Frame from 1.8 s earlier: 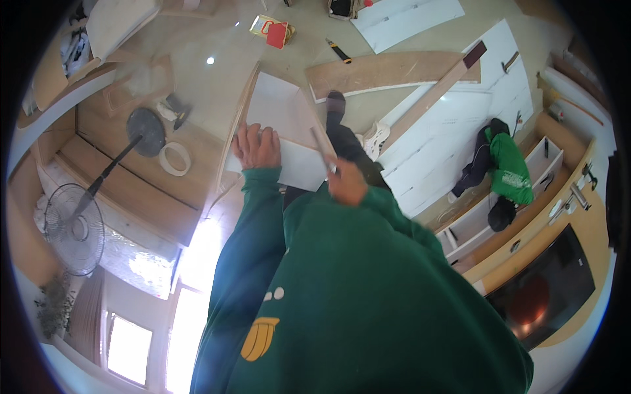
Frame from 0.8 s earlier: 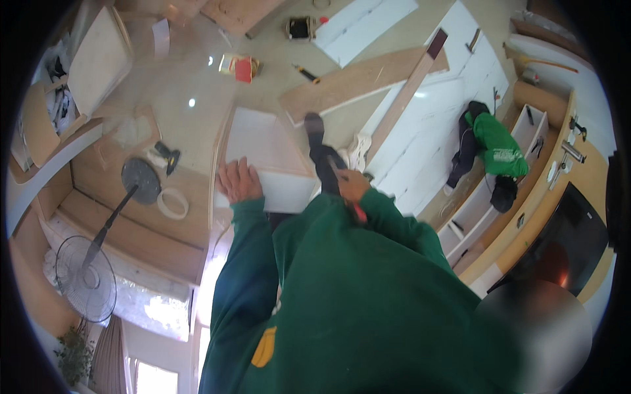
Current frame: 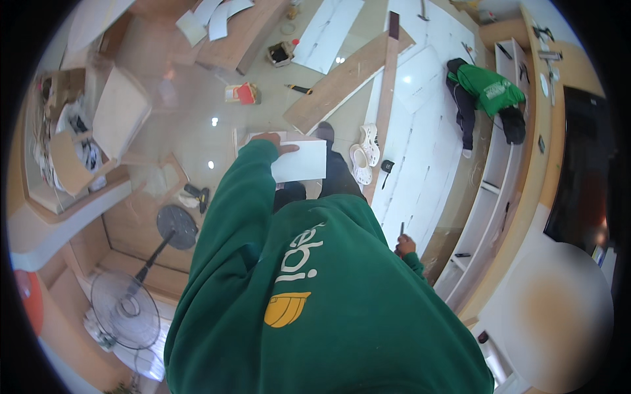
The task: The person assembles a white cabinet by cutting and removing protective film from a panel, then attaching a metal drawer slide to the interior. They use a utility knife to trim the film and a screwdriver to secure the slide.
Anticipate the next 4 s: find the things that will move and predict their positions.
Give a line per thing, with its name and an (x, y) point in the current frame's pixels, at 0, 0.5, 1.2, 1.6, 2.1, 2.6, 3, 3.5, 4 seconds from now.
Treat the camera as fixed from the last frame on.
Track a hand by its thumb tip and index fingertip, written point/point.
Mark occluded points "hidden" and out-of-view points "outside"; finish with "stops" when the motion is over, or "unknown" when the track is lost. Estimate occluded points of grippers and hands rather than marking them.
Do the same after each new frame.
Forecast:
white and plywood drawer: (291, 158) (260, 172) (258, 174) (256, 165) (236, 159) (213, 178) (211, 200) stops
metal file with red and black handle: (402, 236) (385, 216) (285, 122) (275, 104) (379, 163) (392, 173) (364, 107) (334, 88) (305, 92)
left hand: (293, 149)/(271, 145) (266, 158)/(247, 168) (267, 152)/(248, 163) (256, 139)/(240, 156) (212, 148)/(211, 166) (185, 161)/(186, 177) (172, 201)/(179, 213) (169, 196)/(171, 203) (163, 206)/(154, 215)
right hand: (392, 235)/(395, 231) (382, 220)/(379, 222) (299, 134)/(301, 124) (286, 119)/(288, 112) (372, 167)/(375, 168) (389, 179)/(392, 180) (369, 109)/(369, 107) (338, 87)/(338, 85) (309, 91)/(308, 90)

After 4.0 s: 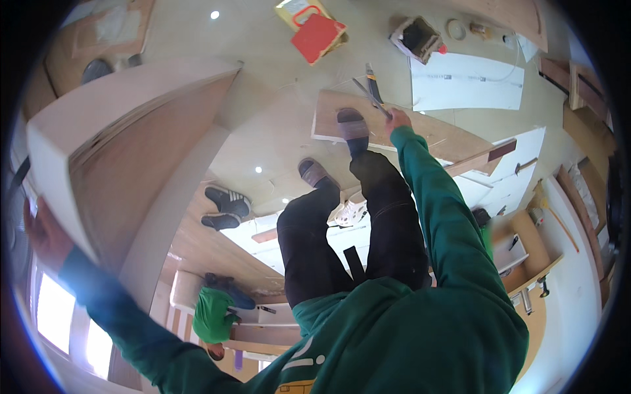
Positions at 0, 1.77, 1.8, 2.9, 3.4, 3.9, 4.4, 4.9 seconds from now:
white and plywood drawer: (133, 182) (127, 136) stops
metal file with red and black handle: (378, 104) (375, 58) stops
black metal drawer slide: (354, 264) (345, 213) (346, 213) (435, 220) (181, 259) (90, 209) (83, 182) (74, 163)
right hand: (386, 119)/(386, 114) (335, 205)/(340, 201) (336, 204)/(341, 201) (434, 91)/(435, 82) (236, 193)/(172, 158) (78, 183)/(58, 221) (77, 160)/(61, 186) (64, 135)/(49, 132)

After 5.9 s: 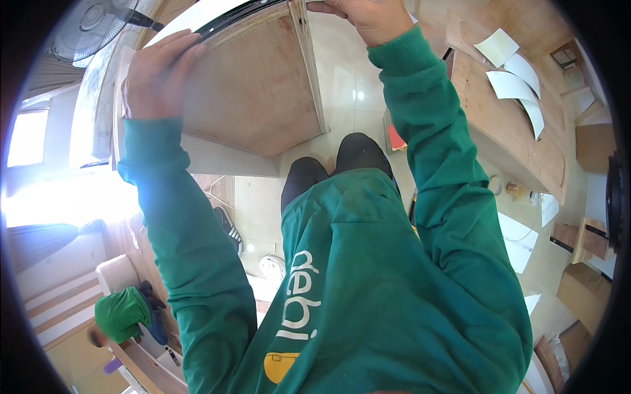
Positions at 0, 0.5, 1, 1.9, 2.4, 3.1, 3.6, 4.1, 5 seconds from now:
black metal drawer slide: (227, 20) (224, 23) (227, 22) (225, 36) (236, 47) (229, 48) (229, 12) (215, 6) (250, 11)
left hand: (196, 52)/(193, 35) (196, 50)/(193, 36) (199, 51)/(197, 41) (200, 62)/(196, 47) (267, 54)/(258, 13) (251, 41)/(242, 20) (232, 25)/(230, 9) (208, 16)/(203, 4) (194, 11)/(176, 6)
right hand: outside outside outside (321, 15)/outside (340, 17)/(341, 3) (334, 20)/(333, 3) (312, 22)/(317, 1) (301, 22)/(314, 3) (346, 14)/(330, 4)

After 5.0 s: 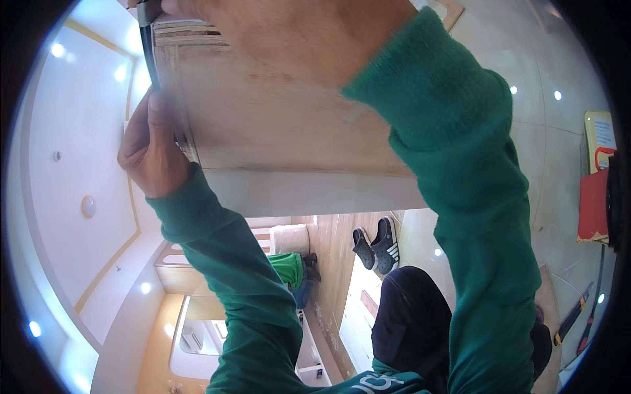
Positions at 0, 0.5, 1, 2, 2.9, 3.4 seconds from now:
black metal drawer slide: (156, 84) (163, 91) (148, 83) (166, 80) (197, 71) (204, 59)
left hand: (152, 97)/(159, 84) (156, 100)/(162, 89) (151, 102)/(157, 88) (168, 94)/(165, 82) (209, 57)/(202, 47) (214, 52)/(205, 42)
right hand: outside outside outside outside (535, 278)/(532, 266) outside

